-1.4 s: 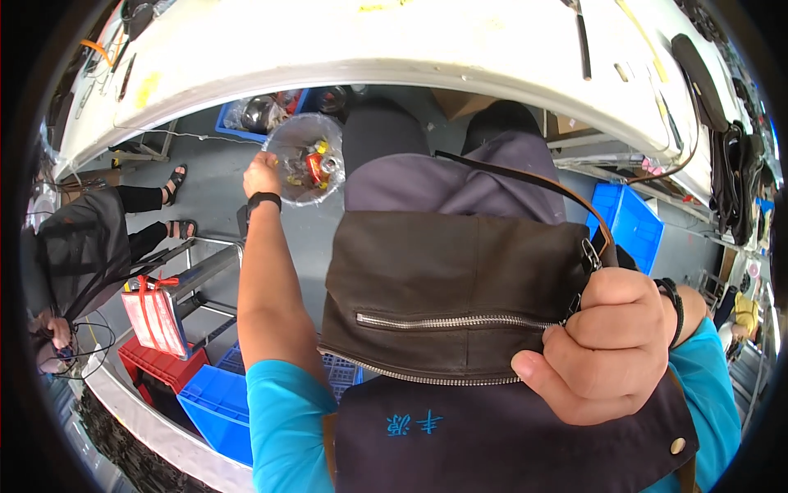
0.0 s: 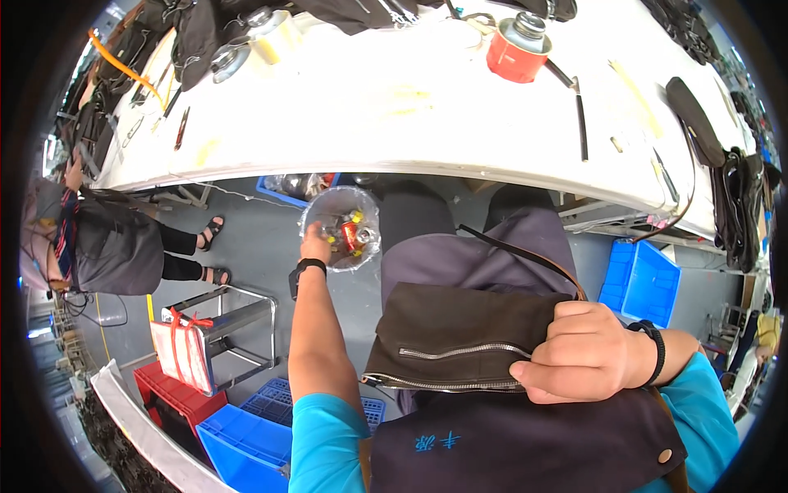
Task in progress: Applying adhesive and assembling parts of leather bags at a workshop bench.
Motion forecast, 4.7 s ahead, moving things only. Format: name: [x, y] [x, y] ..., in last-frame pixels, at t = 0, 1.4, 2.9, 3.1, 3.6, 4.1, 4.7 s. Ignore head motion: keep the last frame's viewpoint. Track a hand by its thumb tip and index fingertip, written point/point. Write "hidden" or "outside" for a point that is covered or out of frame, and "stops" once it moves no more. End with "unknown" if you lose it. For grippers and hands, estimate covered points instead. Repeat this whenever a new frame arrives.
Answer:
dark brown zippered pouch with plaid lining: [468, 336] [452, 331] [562, 371] [548, 372] [517, 364] [522, 327] hidden
left hand: [323, 232]/[319, 224] [330, 225]/[330, 223] [536, 359]/[537, 360] [526, 364]/[533, 358] [502, 359]/[485, 360] [501, 332]/[501, 337] [523, 315]/[524, 305]
right hand: [524, 370]/[532, 368] [522, 356]/[521, 353] [576, 343]/[558, 348] [566, 341]/[554, 344] [509, 355]/[506, 315] [500, 315]/[494, 300] [545, 309]/[539, 295]

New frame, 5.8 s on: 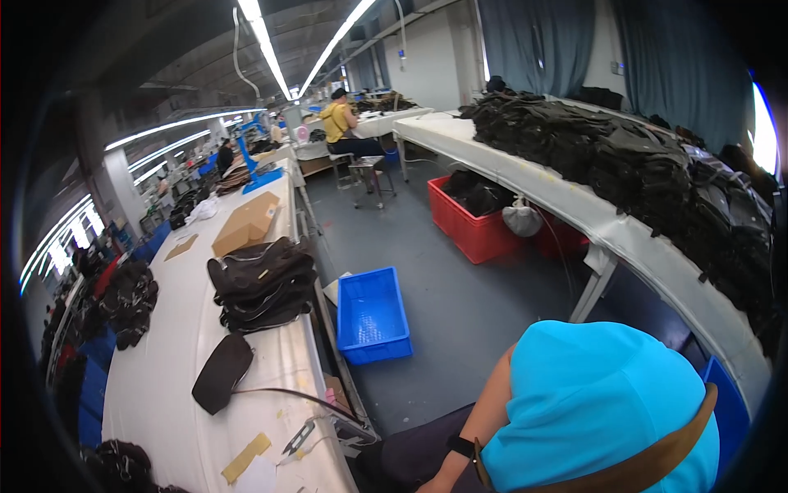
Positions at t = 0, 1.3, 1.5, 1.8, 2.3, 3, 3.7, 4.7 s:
black-handled brush: outside outside outside outside outside outside outside [249, 483]
left hand: [420, 469]/[423, 459] outside outside outside outside outside outside outside

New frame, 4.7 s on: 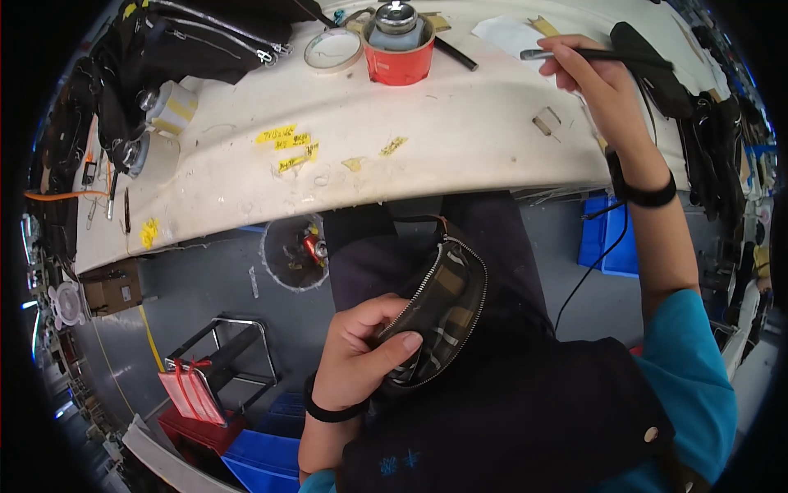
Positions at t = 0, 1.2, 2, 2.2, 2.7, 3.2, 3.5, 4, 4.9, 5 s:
dark brown zippered pouch with plaid lining: [438, 314] [451, 345] [457, 337] [454, 341] [459, 335] [464, 330] [468, 333] [463, 333] [453, 345] [457, 351]
black-handled brush: [596, 55] [559, 340] [558, 353] [555, 282] [497, 154] [421, 162] stops
small off-white rubber block: [547, 121] [547, 121] [547, 121] [547, 121] [545, 122] [543, 123] [546, 118] [492, 333] [480, 324] [478, 323]
left hand: [412, 337]/[418, 307] [448, 366]/[449, 331] [452, 365]/[457, 335] [449, 359]/[452, 327] [440, 361]/[442, 335] [446, 355]/[450, 332] [454, 353]/[457, 330] [458, 355]/[462, 322] [464, 358]/[470, 323] [466, 360]/[471, 323]
right hand: [554, 58]/[541, 57] [465, 343]/[475, 343] [467, 337]/[472, 339] [468, 300]/[470, 301] [497, 126]/[487, 111] [539, 136]/[555, 111] [535, 127]/[550, 106] [485, 337]/[485, 316] [468, 338]/[463, 335] [464, 331]/[461, 326]

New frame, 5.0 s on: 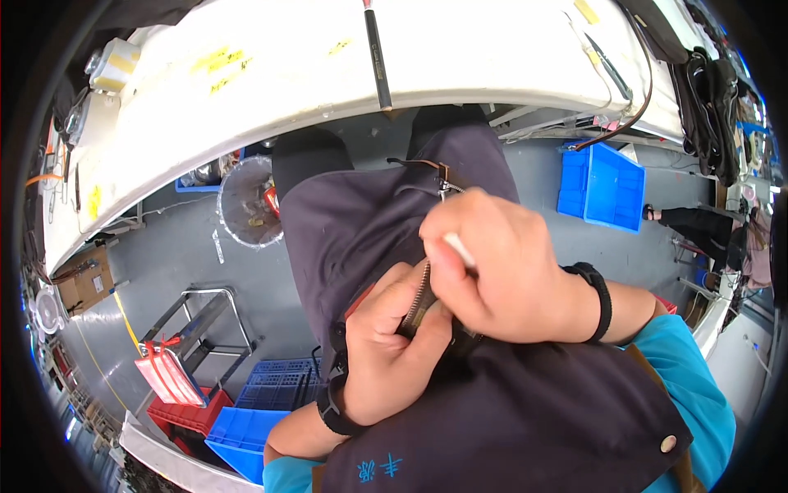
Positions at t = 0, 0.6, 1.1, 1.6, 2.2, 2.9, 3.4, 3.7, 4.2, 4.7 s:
dark brown zippered pouch with plaid lining: [431, 293] [437, 290] [447, 286] [468, 277] [462, 284] [461, 268] [460, 261] [459, 264] [472, 277] [474, 265]
small off-white rubber block: [458, 250] [472, 276] [486, 277] [494, 190] [496, 236] hidden hidden hidden [479, 291] hidden
left hand: [443, 306]/[447, 254] [451, 308]/[458, 259] [454, 310]/[465, 261] [451, 307]/[463, 262] [435, 260]/[461, 262] [461, 312]/[477, 279] [467, 313]/[485, 280] [469, 314]/[485, 280] [466, 318]/[485, 284] [473, 321]/[487, 286]
right hand: [439, 262]/[434, 252] [454, 265]/[458, 256] [463, 263]/[466, 253] [486, 198]/[477, 185] [490, 255]/[485, 224] [485, 293]/[482, 285] [486, 295]/[483, 288] [489, 285]/[482, 289] [503, 292]/[500, 285] [496, 290]/[489, 290]

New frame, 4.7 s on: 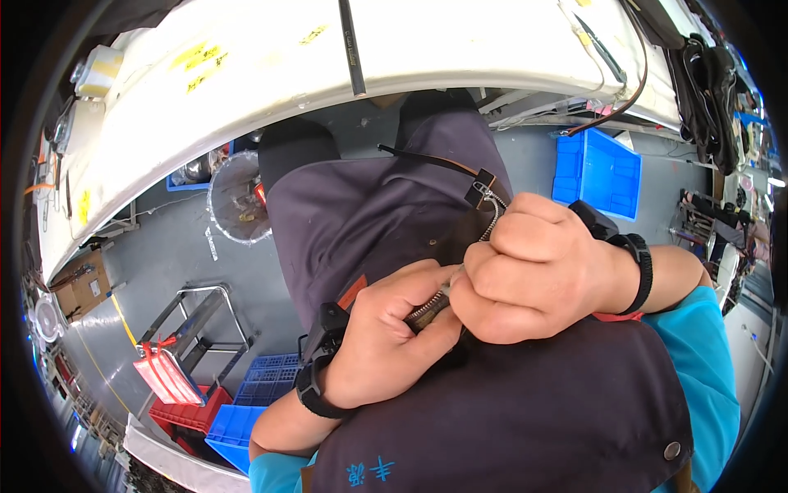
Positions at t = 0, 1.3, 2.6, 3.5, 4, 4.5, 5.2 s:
dark brown zippered pouch with plaid lining: [458, 256] [457, 263] [467, 270] [419, 283] [434, 298] [435, 271] [446, 246]
small off-white rubber block: hidden hidden [516, 297] [468, 245] [441, 217] [479, 244] [486, 259]
left hand: [458, 315]/[473, 279] [460, 313]/[474, 273] [456, 318]/[469, 274] [444, 298]/[444, 260] [450, 303]/[453, 264] [441, 303]/[447, 256] [457, 290]/[458, 230]
right hand: [481, 283]/[472, 283] [479, 310]/[470, 310] [495, 294]/[500, 282] [441, 264]/[430, 253] [439, 218]/[430, 203] [453, 270]/[460, 231] [473, 254]/[468, 235]

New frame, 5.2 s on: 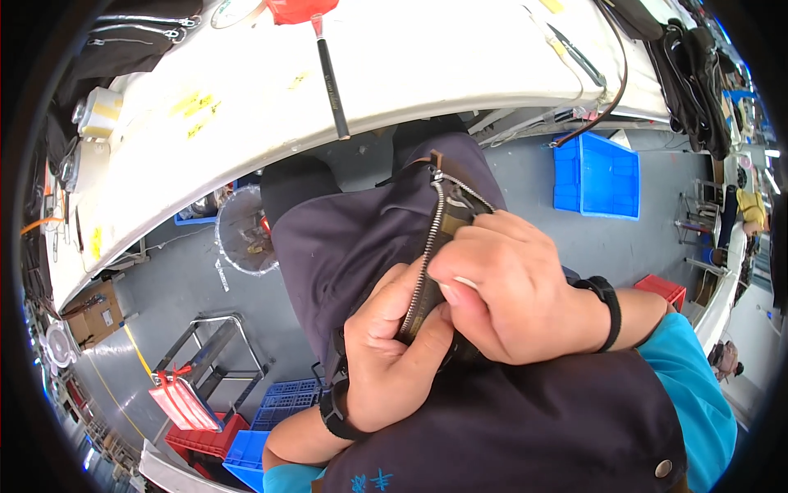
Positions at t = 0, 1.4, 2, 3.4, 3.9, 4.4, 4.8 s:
dark brown zippered pouch with plaid lining: [433, 271] [450, 277] [446, 280] [455, 286] [435, 281] [422, 289] [425, 291]
small off-white rubber block: [465, 282] [497, 242] [489, 247] [496, 251] [465, 263] [440, 248] [437, 241]
right hand: [455, 278]/[445, 262] [470, 266]/[475, 225] [467, 270]/[470, 229] [480, 274]/[483, 231] [453, 260]/[448, 251] [443, 254]/[433, 243] [452, 247]/[439, 237]

